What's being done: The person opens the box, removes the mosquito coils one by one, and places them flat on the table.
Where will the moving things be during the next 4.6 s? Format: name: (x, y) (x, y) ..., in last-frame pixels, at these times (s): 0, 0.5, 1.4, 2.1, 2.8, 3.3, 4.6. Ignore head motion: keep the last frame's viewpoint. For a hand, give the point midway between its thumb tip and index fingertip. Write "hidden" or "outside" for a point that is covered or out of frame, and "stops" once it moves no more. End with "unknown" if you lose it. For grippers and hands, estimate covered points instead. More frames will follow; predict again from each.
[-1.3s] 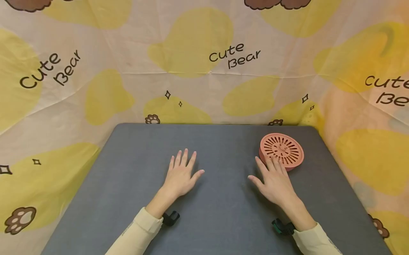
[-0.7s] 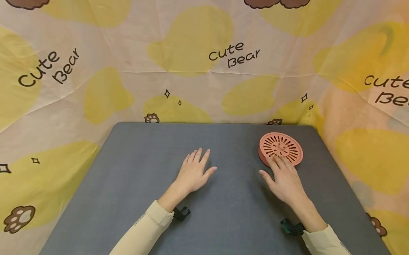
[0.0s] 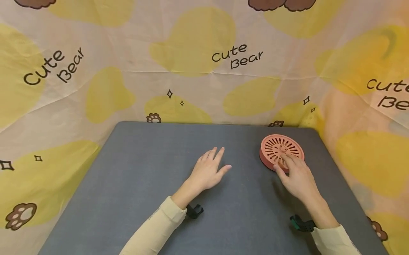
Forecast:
round reddish-pink box base: (281, 157) (281, 157) (281, 157) (281, 156) (281, 157) (275, 158) (253, 158)
pink slotted round lid: (282, 151) (282, 151) (282, 151) (283, 151) (282, 151) (276, 151) (253, 151)
right hand: (276, 160) (280, 156) (290, 148) (295, 146) (294, 149) (287, 150) (265, 152)

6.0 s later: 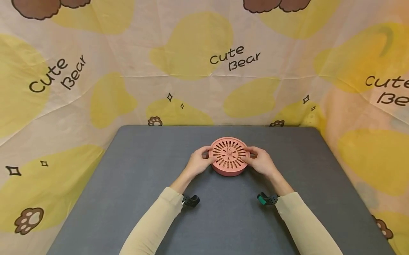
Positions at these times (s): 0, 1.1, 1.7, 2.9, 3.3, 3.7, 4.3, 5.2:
round reddish-pink box base: (229, 160) (217, 162) stops
pink slotted round lid: (229, 154) (217, 156) (217, 157) (216, 156) (215, 156) (217, 156) (226, 154) (252, 149)
left hand: (213, 153) (201, 155) (200, 153) (199, 152) (198, 152) (197, 150) (200, 153) (199, 154)
right hand: (241, 153) (229, 156) (234, 151) (211, 151) (211, 152) (212, 151) (223, 148) (249, 145)

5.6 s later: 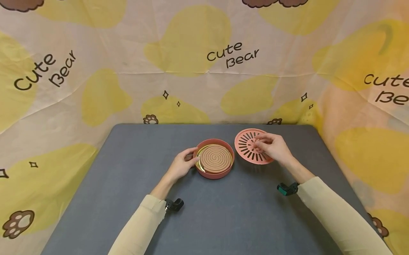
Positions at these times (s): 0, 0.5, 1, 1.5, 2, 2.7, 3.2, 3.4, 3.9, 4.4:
right hand: (253, 141) (255, 137) (255, 133) (254, 131) (253, 134) (256, 131) (246, 131) (240, 131) (226, 136) (214, 141)

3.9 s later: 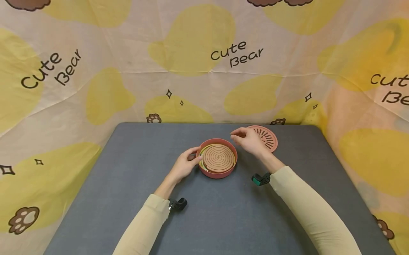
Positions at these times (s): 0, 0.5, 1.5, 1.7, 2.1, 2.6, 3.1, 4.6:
tan spiral mosquito coil: (219, 157) (219, 157) (219, 157) (218, 158) (218, 159) (219, 158) (219, 157) (229, 152)
right hand: (229, 136) (217, 141) (210, 144) (211, 146) (210, 148) (211, 144) (213, 142) (227, 137)

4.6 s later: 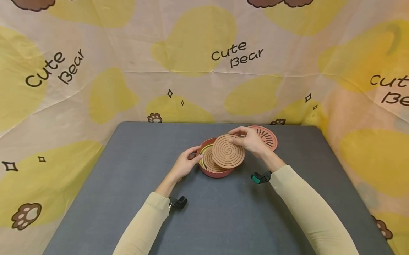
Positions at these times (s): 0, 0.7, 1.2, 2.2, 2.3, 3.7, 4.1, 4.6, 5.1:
tan spiral mosquito coil: (228, 151) (255, 151) (274, 154) (294, 154) (293, 154) (290, 155) stops
right hand: (227, 137) (256, 137) (277, 142) (299, 144) (298, 145) (282, 136) (268, 137) (252, 138) (236, 140)

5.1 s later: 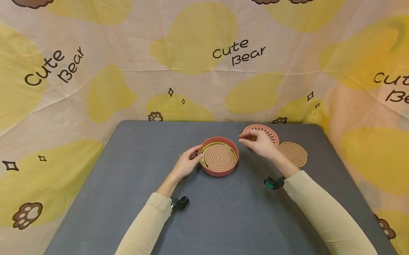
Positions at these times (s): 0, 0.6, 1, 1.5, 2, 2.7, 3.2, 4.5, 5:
tan spiral mosquito coil: (219, 157) (219, 157) (219, 157) (219, 157) (219, 158) (219, 157) (220, 157) (237, 150) (253, 153)
right hand: (237, 139) (222, 141) (215, 144) (211, 145) (210, 148) (210, 147) (211, 147) (231, 135) (247, 137)

